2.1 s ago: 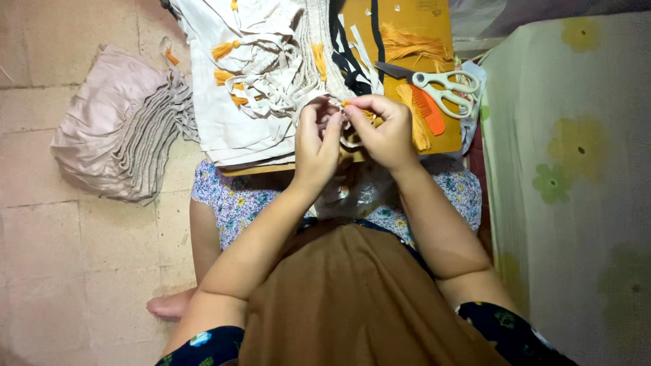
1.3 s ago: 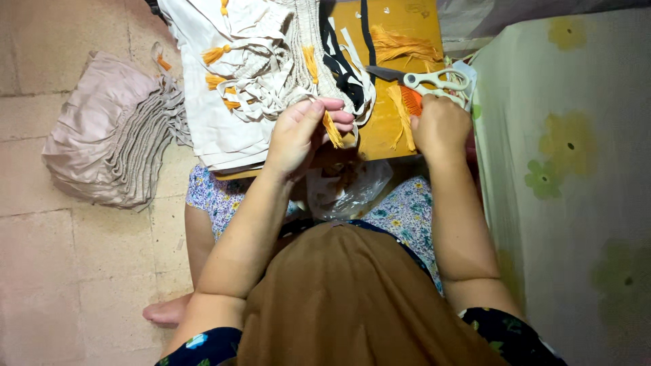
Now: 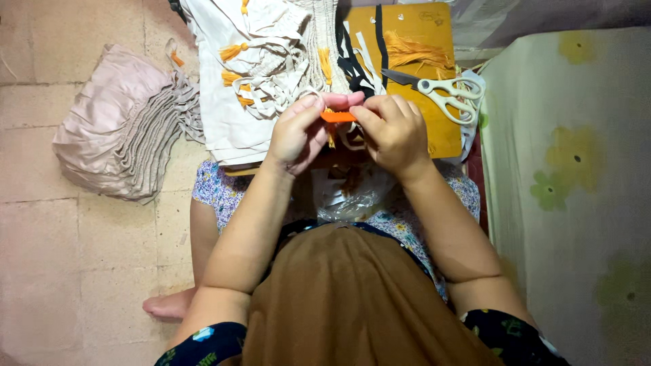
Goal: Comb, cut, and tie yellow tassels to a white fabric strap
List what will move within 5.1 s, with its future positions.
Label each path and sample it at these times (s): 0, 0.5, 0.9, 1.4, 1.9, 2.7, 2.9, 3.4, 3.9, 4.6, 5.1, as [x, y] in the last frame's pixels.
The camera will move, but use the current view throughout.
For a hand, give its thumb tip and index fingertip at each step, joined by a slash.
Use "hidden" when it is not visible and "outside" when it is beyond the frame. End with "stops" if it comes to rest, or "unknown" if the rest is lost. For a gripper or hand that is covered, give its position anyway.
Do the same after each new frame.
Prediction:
orange plastic comb: [340, 116] [327, 128] [322, 128] [318, 141] [411, 89] stops
yellow tassel on white strap: [331, 129] [323, 119] [318, 113] [316, 120] [332, 137] [336, 141] [337, 138] [340, 138] [343, 140] [347, 144] [340, 124]
left hand: [324, 98]/[347, 99] [319, 96]/[340, 96] [312, 92]/[333, 94] [309, 95]/[332, 98] [341, 117]/[361, 129] [336, 124]/[343, 136] [333, 124]/[339, 144] [332, 130]/[338, 140] [336, 129]/[344, 145] [346, 137]/[343, 148] [336, 128]/[338, 137]
right hand: [358, 118]/[353, 111] [344, 130]/[346, 126] [342, 124]/[339, 124] [343, 131]/[336, 135] [381, 106]/[373, 85] [346, 107]/[344, 102] [352, 108]/[348, 102] [342, 128]/[341, 127] [349, 135]/[348, 134] [350, 140]/[352, 139] [398, 117]/[397, 110]

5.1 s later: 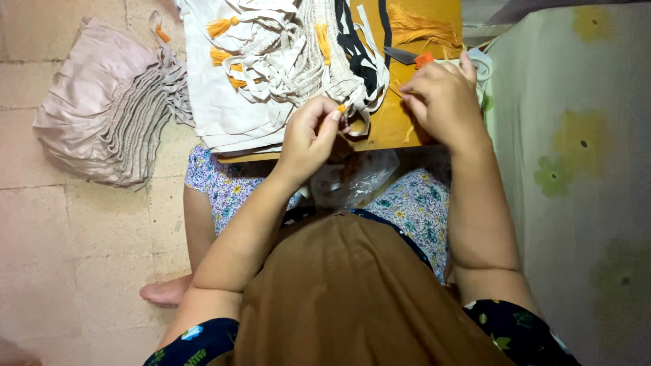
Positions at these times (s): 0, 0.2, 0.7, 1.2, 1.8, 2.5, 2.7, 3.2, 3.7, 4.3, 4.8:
yellow tassel on white strap: [341, 109] [342, 112] [337, 100] [354, 100] [363, 120] [320, 83] [334, 90] [338, 101] [359, 119] [337, 102] [342, 102]
left hand: [336, 113]/[339, 123] [336, 115]/[338, 125] [332, 101]/[339, 109] [348, 103]/[347, 112] [354, 124]/[354, 127] [315, 84]/[321, 89] [325, 90]/[331, 94] [335, 104]/[343, 110] [353, 122]/[354, 122] [333, 101]/[340, 106] [338, 102]/[345, 107]
right hand: [401, 100]/[401, 93] [389, 119]/[382, 113] [385, 100]/[386, 101] [370, 106]/[365, 106] [361, 109]/[362, 111] [367, 132]/[360, 121] [337, 110]/[344, 93] [351, 103]/[348, 106] [356, 102]/[357, 104] [346, 116]/[365, 115] [347, 111]/[350, 109]

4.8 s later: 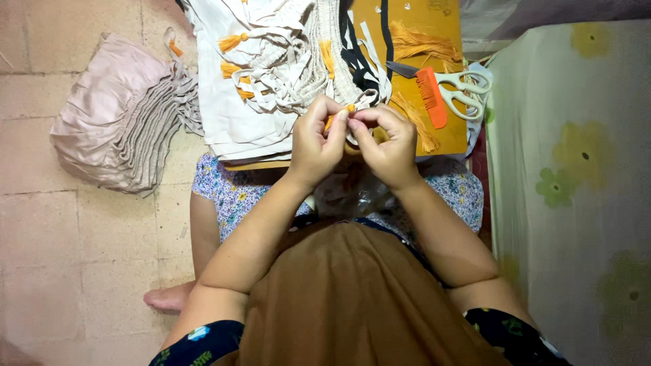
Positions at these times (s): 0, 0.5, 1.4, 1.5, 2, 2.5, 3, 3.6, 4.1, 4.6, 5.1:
yellow tassel on white strap: [345, 111] [361, 137] [347, 115] [344, 120] [352, 111] [358, 112] [355, 119] [350, 114] [356, 127] [353, 128] [355, 135]
left hand: [341, 111]/[347, 116] [353, 140]/[353, 139] [342, 114]/[346, 120] [345, 119]/[347, 123] [328, 113]/[325, 95] [361, 111]/[348, 115] [351, 116]/[349, 119] [348, 105]/[352, 110] [355, 118]/[354, 120] [353, 119]/[355, 122] [355, 122]/[357, 126]
right hand: [349, 119]/[352, 117] [360, 126]/[361, 125] [355, 126]/[354, 123] [360, 124]/[360, 123] [371, 105]/[372, 104] [363, 106]/[367, 109] [361, 111]/[362, 113] [354, 112]/[357, 112] [376, 95]/[377, 89] [355, 120]/[358, 120] [360, 122]/[360, 125]

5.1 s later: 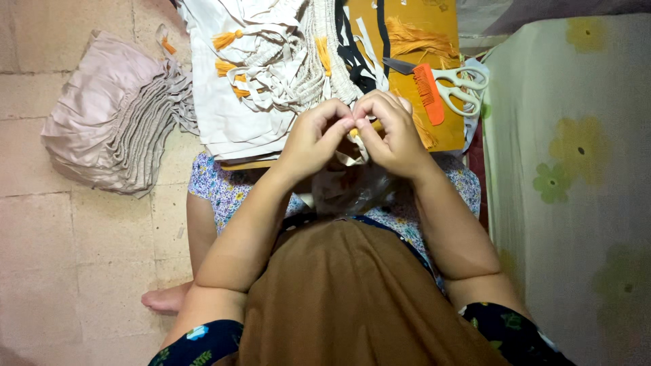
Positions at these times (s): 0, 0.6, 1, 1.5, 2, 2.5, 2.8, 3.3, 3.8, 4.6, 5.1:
yellow tassel on white strap: [353, 132] [351, 127] [356, 123] [353, 113] [351, 118] [347, 123] [346, 126] [348, 128] [347, 130] [349, 108] [362, 105]
left hand: [353, 119]/[354, 123] [350, 112]/[352, 116] [352, 113]/[348, 116] [336, 106]/[340, 115] [346, 111]/[349, 110] [346, 119]/[350, 118] [346, 117]/[348, 119] [347, 117]/[345, 121] [344, 120]/[347, 122] [331, 105]/[339, 112] [341, 126]/[335, 101]
right hand: [357, 119]/[357, 122] [372, 105]/[366, 107] [364, 110]/[363, 112] [367, 101]/[371, 109] [359, 110]/[360, 115] [345, 115]/[350, 101] [349, 115]/[349, 116] [355, 119]/[355, 124] [349, 124]/[350, 125] [356, 122]/[362, 122] [339, 132]/[344, 108]

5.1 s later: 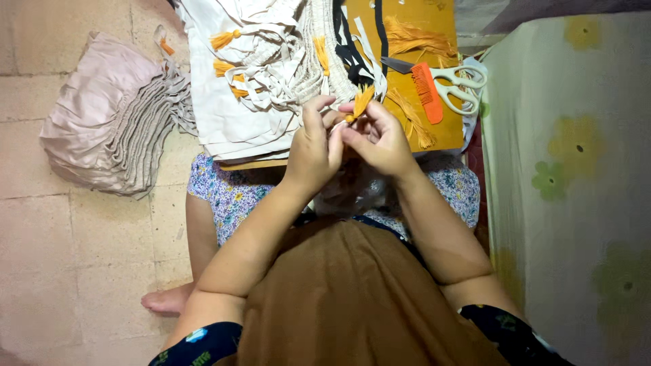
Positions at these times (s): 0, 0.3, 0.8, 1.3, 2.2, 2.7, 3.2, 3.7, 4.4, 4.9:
orange plastic comb: [427, 93] [427, 93] [427, 93] [427, 93] [427, 93] [427, 93] [427, 93] [427, 93] [423, 82] [412, 96]
yellow tassel on white strap: [360, 104] [342, 109] [319, 87] [338, 82] [346, 107] [357, 115] [331, 92] [351, 106] [342, 113] [342, 112]
yellow tassel on white strap: [320, 54] [320, 54] [326, 57] [367, 110] [358, 116] [367, 116] [340, 93] [362, 107] [353, 116] [353, 114]
left hand: [340, 125]/[333, 101] [331, 122]/[325, 126] [316, 120]/[318, 112] [330, 109]/[338, 115] [345, 127]/[346, 136] [352, 132]/[359, 140] [333, 107]/[340, 119] [352, 119]/[358, 130] [344, 129]/[344, 140] [344, 128]/[344, 140]
right hand: [337, 132]/[342, 107] [349, 86]/[347, 86] [332, 69]/[331, 53] [343, 115]/[345, 106] [371, 98]/[376, 83] [346, 117]/[344, 111] [357, 140]/[358, 137] [344, 116]/[343, 90] [419, 91]/[432, 80] [456, 95]/[450, 74]

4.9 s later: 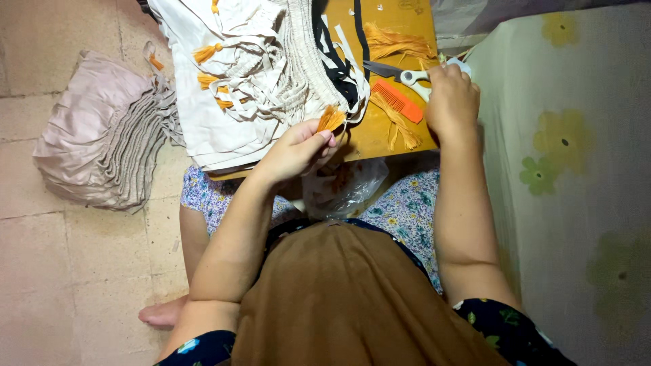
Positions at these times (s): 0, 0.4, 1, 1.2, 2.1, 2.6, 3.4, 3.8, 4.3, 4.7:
white-handled scissors: [416, 80] [414, 80] [375, 129] [368, 134] [371, 142] [373, 143] [386, 119] [394, 79] [392, 84] [392, 84]
yellow tassel on white strap: [328, 118] [325, 114] [312, 104] [317, 102] [332, 114] [329, 118] [306, 110] [268, 86] [279, 83] [271, 83]
yellow tassel on white strap: [336, 120] [333, 116] [321, 105] [325, 104] [338, 116] [337, 121] [314, 114] [274, 87] [285, 82] [277, 83]
left hand: [330, 134]/[331, 145] [328, 128]/[334, 139] [318, 115]/[327, 124] [319, 112]/[326, 122] [338, 130]/[347, 141] [335, 128]/[342, 140] [313, 116]/[323, 127] [264, 96]/[270, 94] [292, 92]/[300, 94] [290, 87]/[300, 93]
right hand: [439, 96]/[433, 76] [430, 101]/[428, 69] [388, 167]/[380, 124] [380, 164]/[370, 128] [376, 167]/[368, 134] [380, 166]/[374, 140] [394, 150]/[395, 118] [410, 102]/[418, 72] [338, 134]/[331, 97] [301, 165]/[329, 83]

